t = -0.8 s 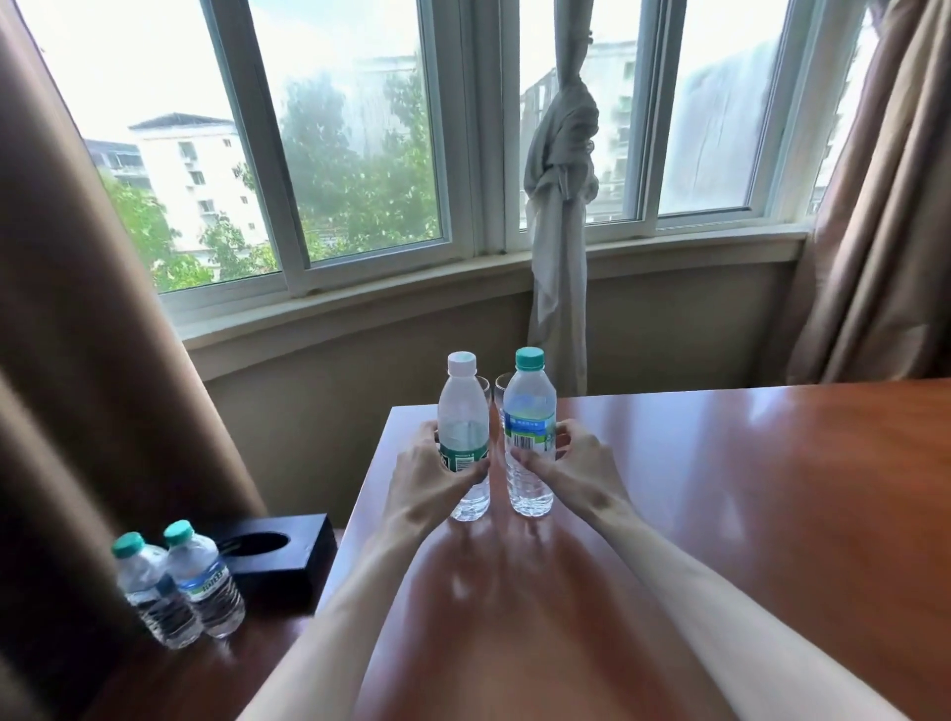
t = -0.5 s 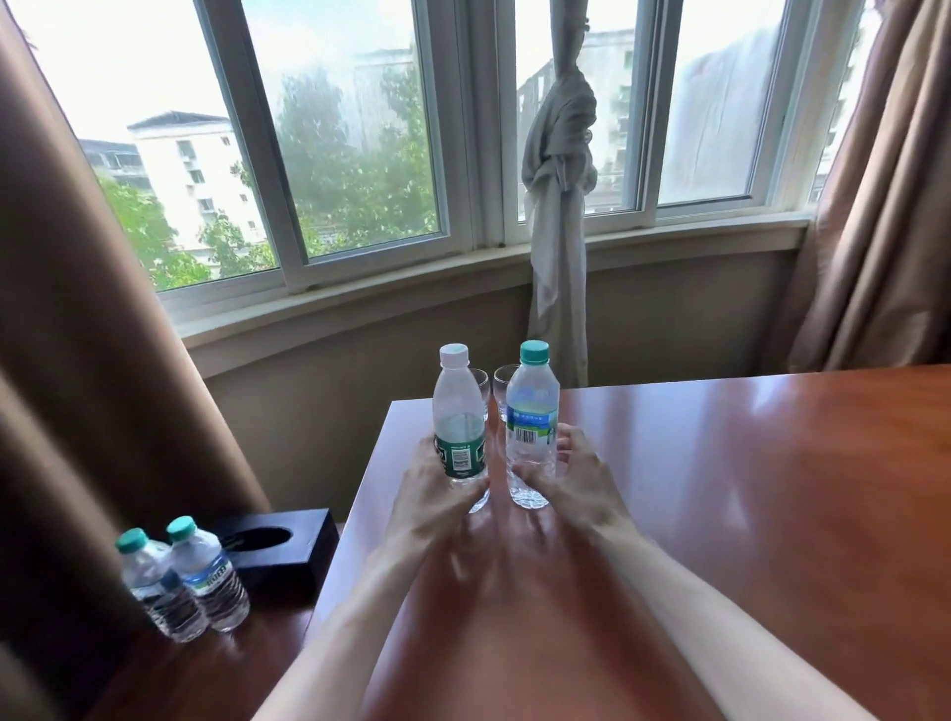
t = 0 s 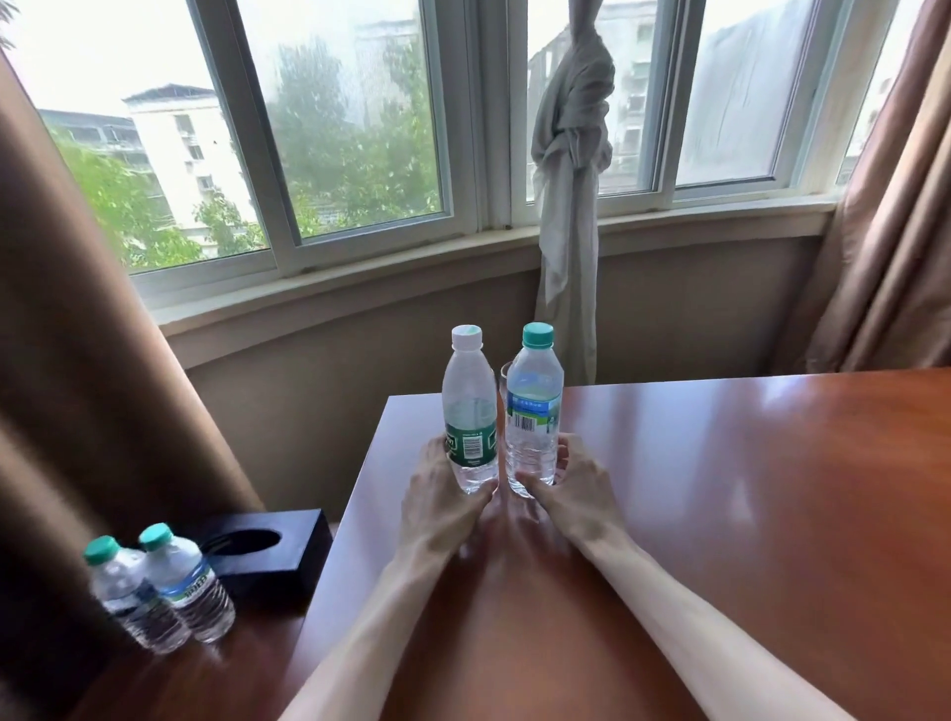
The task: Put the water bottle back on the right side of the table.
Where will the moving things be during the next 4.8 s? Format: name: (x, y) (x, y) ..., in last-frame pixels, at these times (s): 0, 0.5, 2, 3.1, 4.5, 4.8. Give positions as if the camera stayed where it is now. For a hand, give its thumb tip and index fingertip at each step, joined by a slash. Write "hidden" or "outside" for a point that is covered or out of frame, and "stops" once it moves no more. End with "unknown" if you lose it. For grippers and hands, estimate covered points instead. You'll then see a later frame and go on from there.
white-capped water bottle with green label: (470, 412) (475, 381) hidden (474, 386) stops
teal-capped water bottle with blue label: (533, 410) (527, 380) hidden (527, 380) stops
teal-capped water bottle with skyline label: (134, 598) (134, 598) (105, 591) (237, 448) (604, 401) (638, 354)
teal-capped water bottle with blue label: (187, 584) (187, 584) (170, 583) (327, 414) (673, 393) (692, 359)
left hand: (498, 479)/(468, 441) (497, 441)/(464, 407) (134, 593)/(115, 565) (286, 463)/(245, 421) (632, 469)/(588, 430) (655, 407)/(620, 395)
right hand: (513, 472)/(541, 446) (511, 437)/(534, 412) (141, 607)/(188, 558) (298, 424)/(337, 387) (640, 464)/(669, 442) (666, 410)/(695, 399)

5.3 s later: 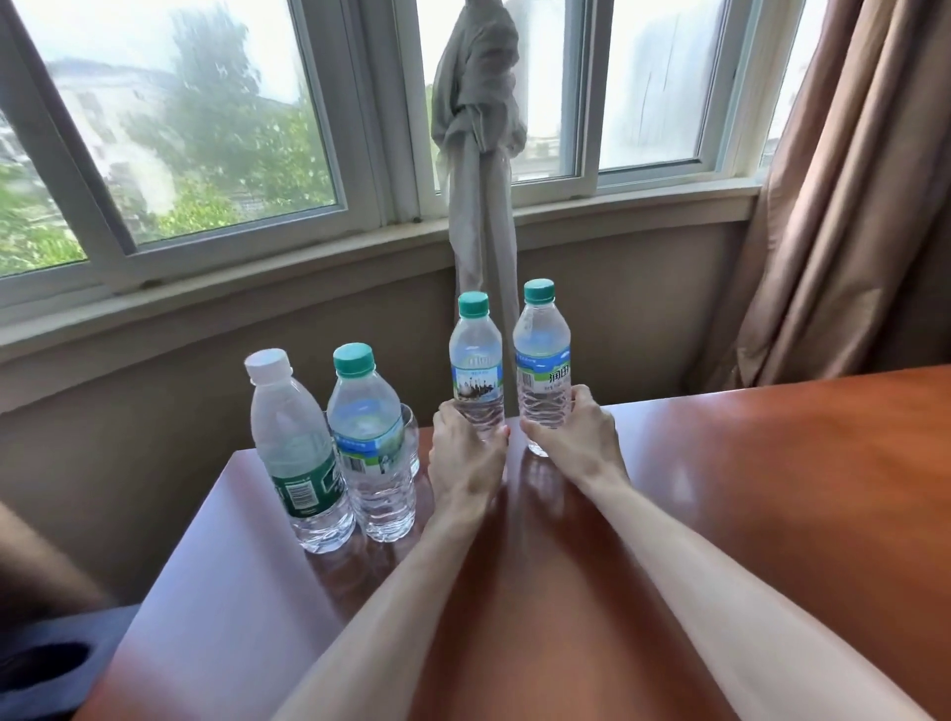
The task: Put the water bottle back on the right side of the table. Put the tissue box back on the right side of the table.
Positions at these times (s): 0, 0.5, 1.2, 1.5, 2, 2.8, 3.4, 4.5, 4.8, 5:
dark blue tissue box: (45, 673) (45, 673) (45, 673) (45, 673) outside outside outside (538, 665) (556, 551) (551, 511)
left hand: (507, 421)/(473, 419) (507, 427)/(470, 413) outside/(370, 646) outside outside outside outside outside/(438, 639) (535, 625)/(466, 517) (529, 571)/(467, 483)
right hand: (519, 423)/(553, 409) (514, 428)/(547, 413) (398, 691)/(414, 599) outside outside/(9, 692) outside outside outside/(616, 635) (586, 620)/(608, 509) (578, 571)/(593, 490)

